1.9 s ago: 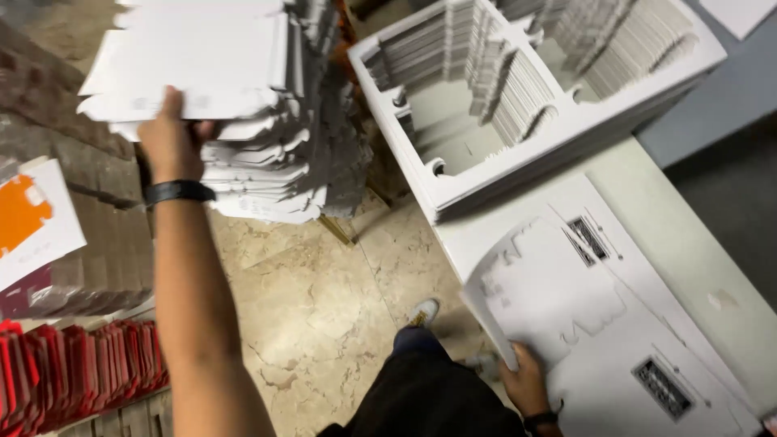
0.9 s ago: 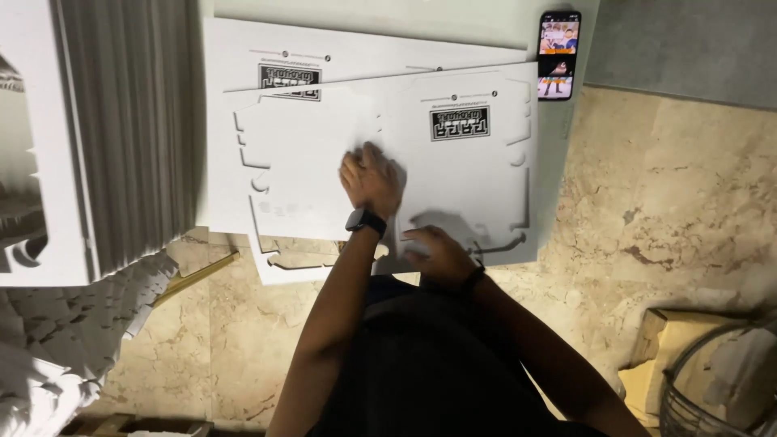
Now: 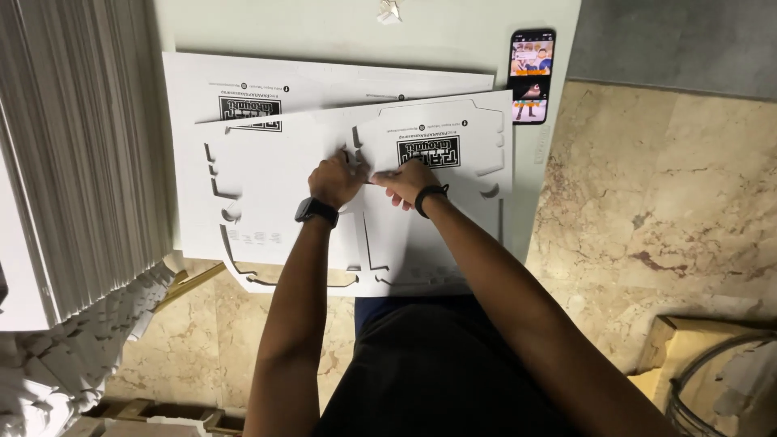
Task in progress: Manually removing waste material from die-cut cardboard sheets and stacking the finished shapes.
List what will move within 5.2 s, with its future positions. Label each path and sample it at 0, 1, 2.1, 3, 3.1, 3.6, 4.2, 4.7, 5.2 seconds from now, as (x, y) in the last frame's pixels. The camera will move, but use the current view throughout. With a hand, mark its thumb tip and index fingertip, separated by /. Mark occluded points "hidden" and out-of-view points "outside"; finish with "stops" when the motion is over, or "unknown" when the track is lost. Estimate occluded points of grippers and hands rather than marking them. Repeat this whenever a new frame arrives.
left hand: (363, 163)/(349, 167) (359, 209)/(348, 203) (359, 218)/(351, 202) (349, 200)/(346, 203) (351, 200)/(346, 203) (350, 202)/(343, 205) (362, 199)/(336, 200) (361, 201)/(358, 213) (364, 203)/(360, 214)
right hand: (377, 175)/(387, 194) (368, 212)/(386, 235) (365, 199)/(382, 211) (365, 198)/(377, 207) (368, 198)/(376, 207) (371, 199)/(379, 209) stops

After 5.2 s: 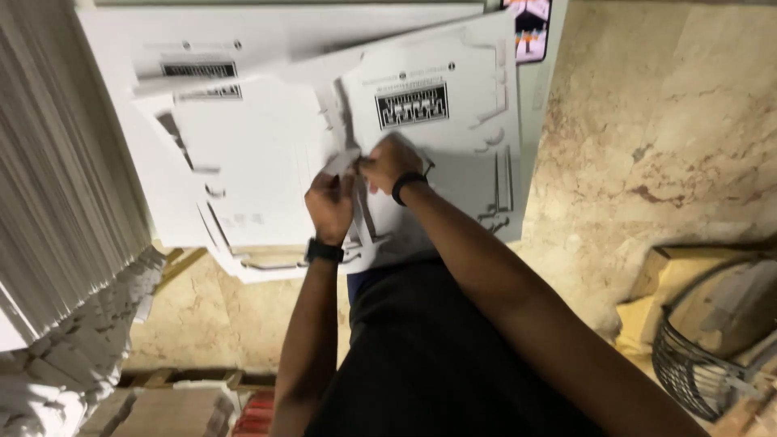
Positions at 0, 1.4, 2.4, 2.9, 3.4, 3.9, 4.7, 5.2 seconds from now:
white die-cut cardboard sheet frame: (348, 148) (343, 149) (351, 157) (344, 159) (336, 169) (332, 166) (329, 160) (335, 159)
left hand: (348, 170)/(344, 182) (348, 161)/(340, 167) (216, 184)/(194, 142) (201, 187)/(188, 150) (189, 194)/(174, 158) (182, 182)/(174, 145) (188, 179)/(163, 149) (161, 192)/(151, 154)
right hand: (357, 162)/(365, 175) (483, 156)/(499, 130) (474, 234)/(516, 201) (481, 236)/(515, 201) (483, 238)/(513, 201) (476, 238)/(502, 200) (480, 234)/(504, 197) (489, 234)/(523, 195)

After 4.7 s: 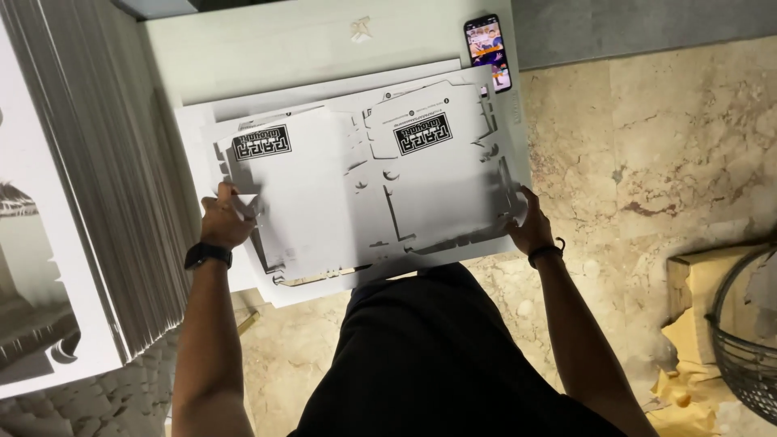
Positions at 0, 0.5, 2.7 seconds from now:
white die-cut cardboard sheet frame: (370, 182) (377, 175) (385, 205)
left hand: (255, 219)/(238, 195) (238, 226)/(232, 195) outside/(107, 431)
right hand: (508, 224)/(520, 188) (516, 220)/(535, 181) (604, 166)/(615, 109)

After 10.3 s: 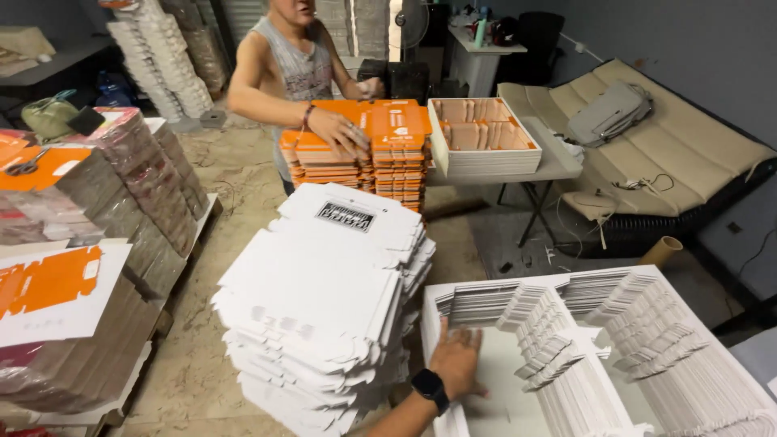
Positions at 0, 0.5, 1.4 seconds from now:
white die-cut cardboard sheet frame: (589, 358) (579, 408) (579, 408)
left hand: (489, 398)/(477, 329) outside outside

